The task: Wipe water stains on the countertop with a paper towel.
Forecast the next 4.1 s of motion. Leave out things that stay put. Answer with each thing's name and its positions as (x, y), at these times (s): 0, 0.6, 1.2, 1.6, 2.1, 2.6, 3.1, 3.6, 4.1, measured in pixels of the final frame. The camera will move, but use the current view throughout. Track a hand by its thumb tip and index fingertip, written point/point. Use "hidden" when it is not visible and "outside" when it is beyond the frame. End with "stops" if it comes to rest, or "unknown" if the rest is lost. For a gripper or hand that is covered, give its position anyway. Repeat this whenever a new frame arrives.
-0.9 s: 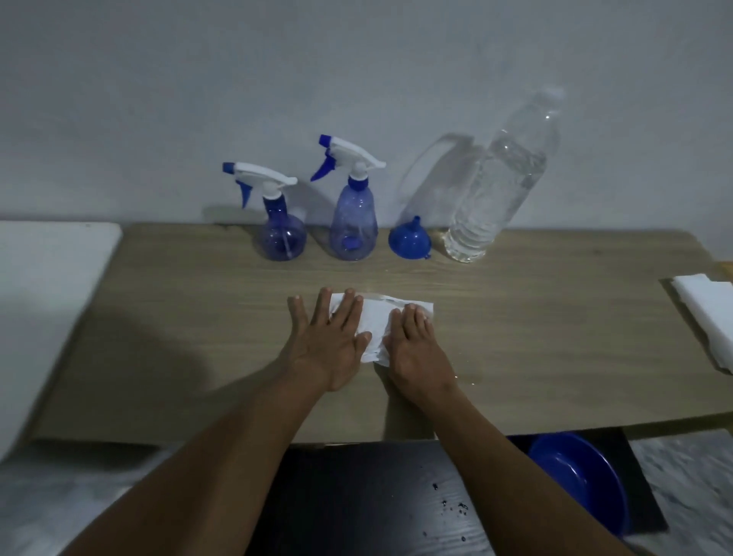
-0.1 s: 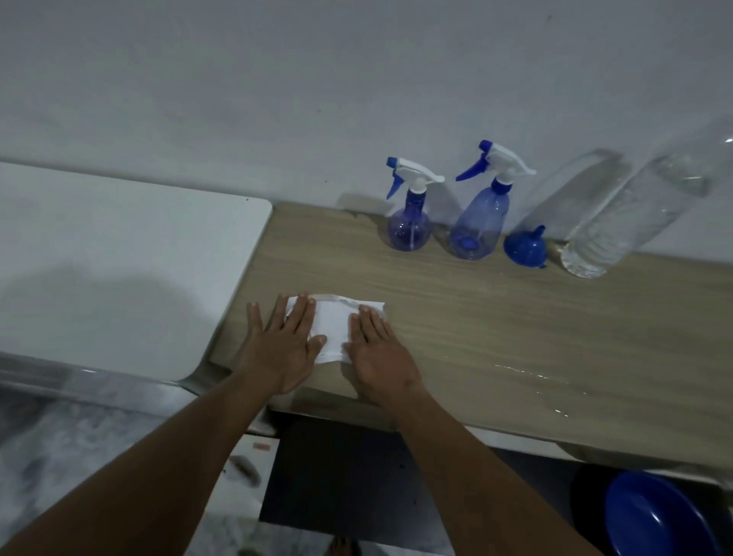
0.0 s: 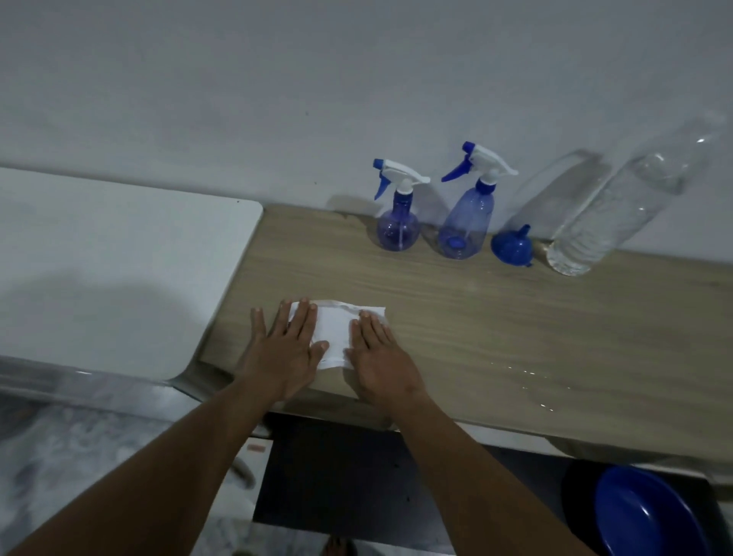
white paper towel: (334, 331) (468, 371) (555, 380) (601, 388) (608, 394) (656, 417) outside outside outside
left hand: (326, 338)/(310, 302) (461, 375)/(441, 335) (566, 390)/(539, 347) (612, 403)/(586, 358) (617, 406)/(586, 361) (666, 428)/(639, 383) (721, 458)/(711, 451) outside outside
right hand: (352, 346)/(360, 321) (500, 392)/(488, 355) (578, 415)/(571, 382) (625, 422)/(612, 393) (641, 421)/(621, 373) (689, 450)/(663, 405) outside outside outside

